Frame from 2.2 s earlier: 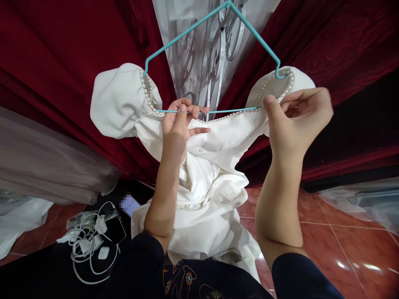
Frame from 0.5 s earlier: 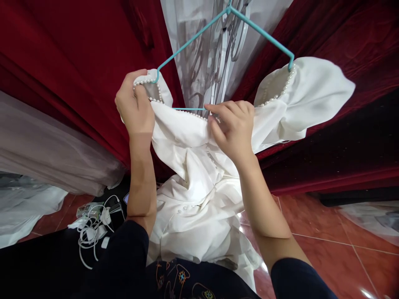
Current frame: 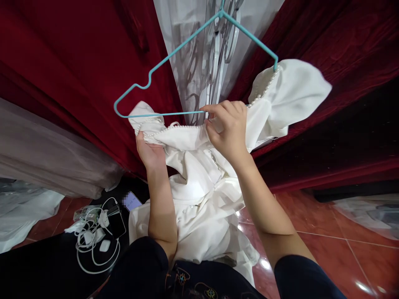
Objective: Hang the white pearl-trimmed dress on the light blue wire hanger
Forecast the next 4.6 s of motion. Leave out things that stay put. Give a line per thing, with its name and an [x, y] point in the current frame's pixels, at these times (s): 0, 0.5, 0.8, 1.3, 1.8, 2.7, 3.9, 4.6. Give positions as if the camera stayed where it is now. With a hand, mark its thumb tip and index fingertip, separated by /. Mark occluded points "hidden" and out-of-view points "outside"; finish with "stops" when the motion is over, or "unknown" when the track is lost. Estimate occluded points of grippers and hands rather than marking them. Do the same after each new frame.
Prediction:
white pearl-trimmed dress: [203, 174] [201, 178] [203, 176] [204, 175] [204, 182] [199, 182] [204, 179] hidden
light blue wire hanger: [206, 111] [199, 114] [199, 111] [199, 112] [205, 110] [220, 110] [223, 106] [206, 111]
left hand: [142, 130]/[145, 124] [164, 108]/[177, 111] [161, 105]/[175, 113] [158, 107]/[172, 113] [162, 105]/[175, 112] [134, 103]/[123, 102] [184, 99]/[194, 101] [182, 103]/[182, 110]
right hand: [207, 121]/[201, 112] [206, 121]/[199, 113] [234, 105]/[241, 84] [312, 61]/[316, 63] [249, 119]/[242, 103] [236, 114]/[228, 112] [237, 119]/[231, 104] unknown

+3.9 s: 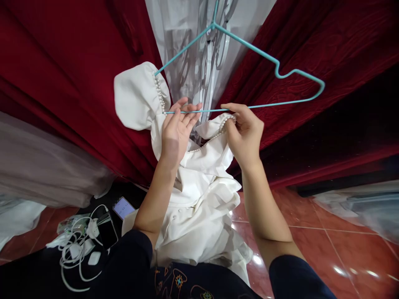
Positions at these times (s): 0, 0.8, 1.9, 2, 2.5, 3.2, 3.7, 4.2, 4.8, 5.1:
white pearl-trimmed dress: [199, 181] hidden [195, 182] [196, 185] [195, 180] [195, 183] [194, 182] [195, 184] [196, 186] [193, 188]
light blue wire hanger: [215, 110] [200, 116] [194, 118] [194, 120] [208, 114] [203, 114] [195, 116] [193, 114] [211, 115] [209, 116]
left hand: [179, 104]/[188, 105] [177, 107]/[176, 114] [179, 126]/[183, 129] [174, 124]/[179, 129] [153, 94]/[140, 70] [165, 129]/[161, 111] [156, 112]/[157, 114] [158, 111]/[158, 112] [137, 128]/[130, 122] [100, 95]/[88, 74]

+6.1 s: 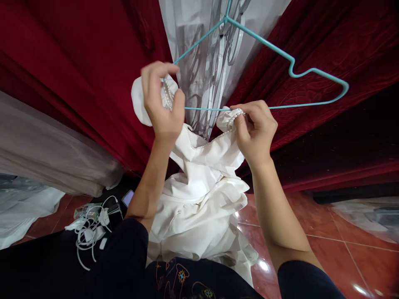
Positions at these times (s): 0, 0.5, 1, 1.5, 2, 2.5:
white pearl-trimmed dress: [201, 181] [202, 182] [203, 177] [201, 179] [195, 175] [197, 178]
light blue wire hanger: [224, 110] [221, 110] [218, 112] [215, 113] [213, 111] [218, 111]
left hand: [182, 78]/[183, 72] [205, 113]/[222, 113] [201, 116]/[220, 115] [204, 117]/[218, 113] [195, 99]/[196, 87] [147, 118]/[155, 112]
right hand: [238, 115]/[229, 113] [283, 120]/[285, 105] [318, 59]/[337, 47] [221, 124]/[215, 113] [222, 123]/[215, 113] [231, 122]/[224, 114]

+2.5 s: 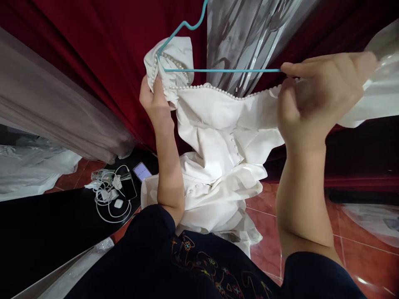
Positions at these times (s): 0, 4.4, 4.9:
light blue wire hanger: [268, 71] [275, 74] [265, 74]
left hand: [165, 80]/[173, 75] [257, 78]/[291, 77] [248, 79]/[278, 79]

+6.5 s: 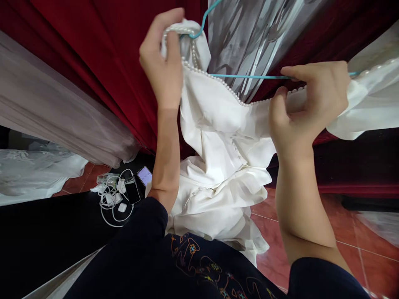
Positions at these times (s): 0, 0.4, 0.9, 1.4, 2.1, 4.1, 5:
white pearl-trimmed dress: [215, 162] [219, 163] [221, 166] [224, 169] [220, 169] [230, 163] [216, 164]
light blue wire hanger: [271, 77] [265, 77] [267, 76] [268, 76] [285, 79] [270, 80] [259, 84]
left hand: [159, 40]/[176, 16] [189, 78]/[190, 71] unknown
right hand: [280, 96]/[280, 74] [271, 94]/[265, 75] unknown

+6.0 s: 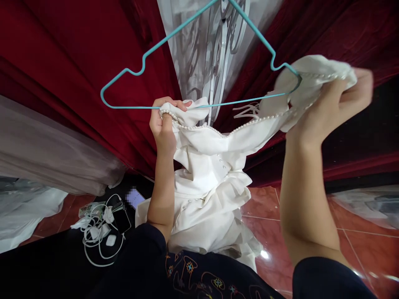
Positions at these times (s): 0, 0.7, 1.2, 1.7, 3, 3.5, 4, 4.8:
light blue wire hanger: [206, 105] [204, 107] [217, 106] [230, 102] [229, 103] [225, 102] [218, 103] [226, 107]
left hand: [165, 102]/[173, 106] [162, 104]/[176, 102] [176, 105]/[179, 107] [145, 117]/[147, 108] [210, 103]/[224, 100] [209, 111]/[229, 109] [212, 112]/[226, 109] [100, 82]/[105, 83]

